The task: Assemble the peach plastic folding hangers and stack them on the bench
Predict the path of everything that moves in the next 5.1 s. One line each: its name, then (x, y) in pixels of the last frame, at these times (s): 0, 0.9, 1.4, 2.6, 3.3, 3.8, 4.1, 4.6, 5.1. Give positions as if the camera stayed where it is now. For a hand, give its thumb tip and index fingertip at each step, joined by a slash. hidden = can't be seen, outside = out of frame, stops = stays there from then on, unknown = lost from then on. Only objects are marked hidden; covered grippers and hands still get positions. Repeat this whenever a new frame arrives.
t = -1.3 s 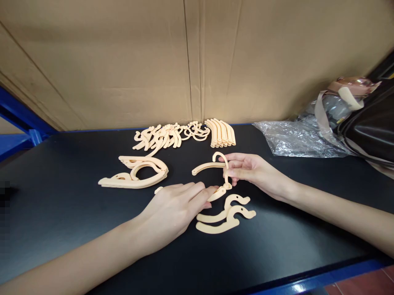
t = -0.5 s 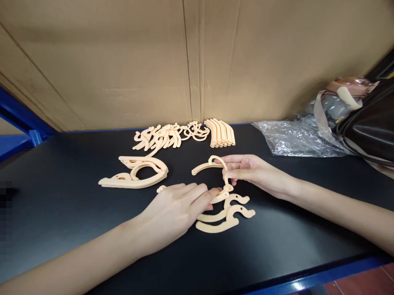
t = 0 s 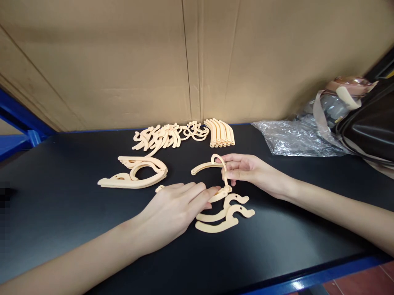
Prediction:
peach plastic hanger hook: (223, 163) (227, 158) (206, 155) (194, 156) (202, 160) (203, 158) (203, 157) (202, 154) (211, 162)
peach curved hanger arm: (215, 197) (212, 192) (194, 199) (168, 215) (175, 217) (181, 214) (182, 212) (190, 198) (138, 193)
peach curved hanger arm: (210, 165) (210, 165) (210, 165) (215, 184) (219, 189) (223, 191) (223, 190) (225, 186) (226, 170)
left hand: (210, 202)/(217, 192) (208, 200)/(215, 189) (201, 200)/(209, 185) (196, 175)/(203, 167) (209, 188)/(211, 183) (212, 190)/(210, 189) (211, 189)/(212, 183) (198, 195)/(200, 192) (198, 197)/(196, 198)
right hand: (224, 176)/(215, 165) (225, 172)/(221, 155) (227, 171)/(224, 153) (222, 186)/(223, 185) (221, 194)/(230, 189) (221, 197)/(231, 191) (221, 196)/(230, 192) (220, 192)/(228, 184) (222, 188)/(219, 179)

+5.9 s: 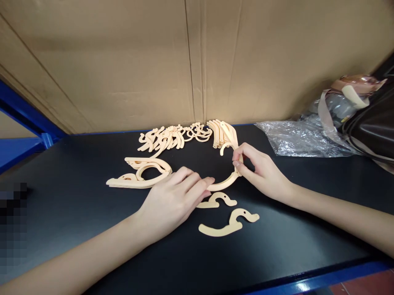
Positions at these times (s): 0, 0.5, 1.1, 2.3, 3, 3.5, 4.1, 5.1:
peach plastic hanger hook: (229, 146) (223, 160) (221, 169) (222, 170) (222, 172) (218, 170) (219, 173) (219, 175)
peach curved hanger arm: (233, 142) (221, 152) (217, 165) (218, 166) (214, 167) (214, 168) (215, 171) (214, 173)
peach S-shaped hanger clip: (212, 201) (212, 201) (212, 201) (203, 191) (199, 187) (199, 190) (201, 192) (201, 196)
left hand: (207, 191)/(210, 181) (197, 184)/(210, 179) (202, 189)/(214, 187) (198, 185)/(209, 186) (205, 188)/(194, 195) (208, 196)/(191, 199) stops
right hand: (237, 164)/(237, 165) (241, 167)/(232, 171) (241, 168)/(237, 176) (226, 191)/(225, 188) (226, 187)/(221, 186) (226, 191)/(222, 190) stops

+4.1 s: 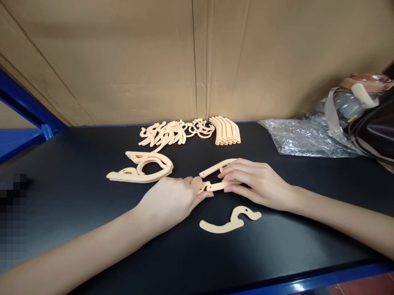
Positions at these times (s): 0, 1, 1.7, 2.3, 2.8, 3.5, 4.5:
peach plastic hanger hook: (221, 170) (222, 171) hidden hidden (222, 161) (210, 153) (205, 187)
peach curved hanger arm: (219, 186) (218, 187) (232, 192) (233, 194) (226, 190) (213, 186) (193, 180)
peach curved hanger arm: (217, 167) (216, 170) (218, 160) (218, 157) (227, 150) (218, 149) (207, 200)
peach S-shaped hanger clip: (202, 188) (202, 192) (204, 183) (205, 176) (210, 174) hidden (208, 177)
left hand: (210, 192)/(191, 193) (209, 192)/(191, 195) (210, 201)/(200, 201) (200, 201)/(214, 198) (203, 191)/(208, 193) (199, 190)/(209, 186) (198, 180)/(203, 176)
right hand: (227, 189)/(225, 187) (228, 190)/(224, 188) (232, 176)/(224, 174) (231, 175)/(223, 176) (236, 163)/(227, 165) (237, 160)/(231, 161) (229, 189)/(218, 181)

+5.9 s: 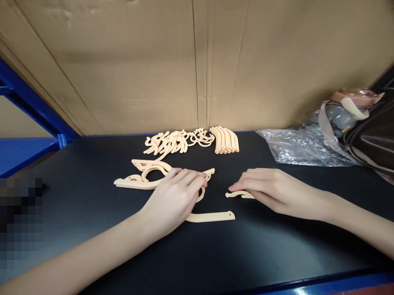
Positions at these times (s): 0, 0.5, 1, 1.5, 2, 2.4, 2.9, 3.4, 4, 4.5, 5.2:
peach curved hanger arm: (206, 174) (197, 177) (201, 176) (203, 175) (204, 174) (204, 175) (204, 175) (206, 178) (203, 172) (199, 168) (197, 167)
peach curved hanger arm: (208, 217) (216, 209) (216, 202) (217, 200) (220, 200) (220, 201) (220, 202) (221, 204) (225, 209) (223, 223) (223, 236)
peach S-shaped hanger clip: (246, 195) (245, 204) (248, 195) (241, 188) (239, 193) (239, 196) (239, 201) (238, 202) (242, 203) (229, 200) (227, 224)
left hand: (197, 187)/(204, 190) (215, 215)/(209, 214) (214, 206)/(210, 211) (214, 206)/(212, 211) (216, 207)/(215, 209) (217, 208)/(215, 209) (217, 209)/(214, 210) (216, 211)/(214, 212) (217, 211)/(210, 208) (207, 193)/(214, 185) (201, 186)/(212, 183)
right hand: (247, 190)/(230, 192) (241, 214)/(241, 206) (241, 198)/(245, 201) (242, 191)/(247, 199) (242, 198)/(236, 202) (243, 200)/(237, 205) (243, 204)/(238, 203) (242, 206)/(236, 202) (245, 207)/(238, 207) (248, 210)/(234, 215) (250, 260)/(232, 232)

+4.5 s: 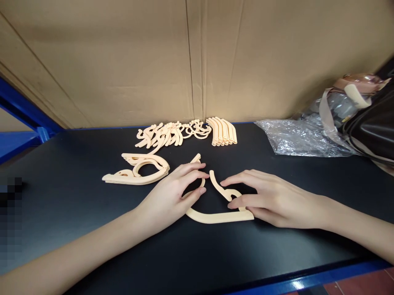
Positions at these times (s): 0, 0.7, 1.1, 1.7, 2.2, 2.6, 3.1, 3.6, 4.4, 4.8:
peach plastic hanger hook: (203, 182) (203, 184) (211, 192) (227, 198) (236, 200) (231, 196) (226, 192) (223, 191) (205, 160) (159, 145)
peach curved hanger arm: (195, 161) (192, 160) (189, 190) (204, 207) (218, 216) (221, 220) (218, 219) (218, 219) (202, 187) (152, 164)
peach curved hanger arm: (220, 218) (220, 231) (220, 220) (236, 214) (247, 206) (239, 195) (233, 188) (229, 186) (210, 155) (161, 141)
peach S-shaped hanger clip: hidden hidden (199, 178) (213, 188) (218, 195) (213, 204) (210, 206) (208, 209) (191, 180) (140, 157)
peach S-shaped hanger clip: (227, 193) (224, 219) (228, 207) (232, 193) (232, 188) (220, 188) (213, 190) (209, 191) (189, 165) (140, 147)
left hand: (203, 187)/(211, 179) (197, 180)/(208, 176) (188, 180)/(209, 160) (198, 189)/(215, 168) (206, 203)/(222, 178) (212, 216)/(224, 181) (213, 224)/(223, 179) (217, 230)/(224, 181) (199, 188)/(203, 151) (148, 165)/(157, 127)
right hand: (246, 204)/(232, 209) (249, 256)/(230, 228) (251, 210)/(226, 212) (248, 189)/(227, 192) (244, 182)/(230, 177) (243, 197)/(223, 182) (245, 239)/(218, 180) (241, 224)/(223, 166) (245, 189)/(243, 143) (238, 188)/(229, 157)

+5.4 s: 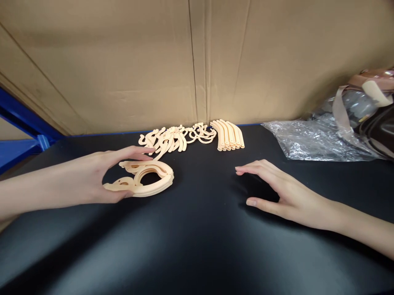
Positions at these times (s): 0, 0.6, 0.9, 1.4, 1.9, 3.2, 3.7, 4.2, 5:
left hand: (133, 182)/(151, 154) (131, 183)/(149, 156) (130, 184)/(149, 156) (123, 182)/(143, 153) (116, 181)/(137, 158) (116, 188)/(136, 153) (113, 187)/(136, 153) (113, 188)/(136, 153) (164, 138)/(154, 141)

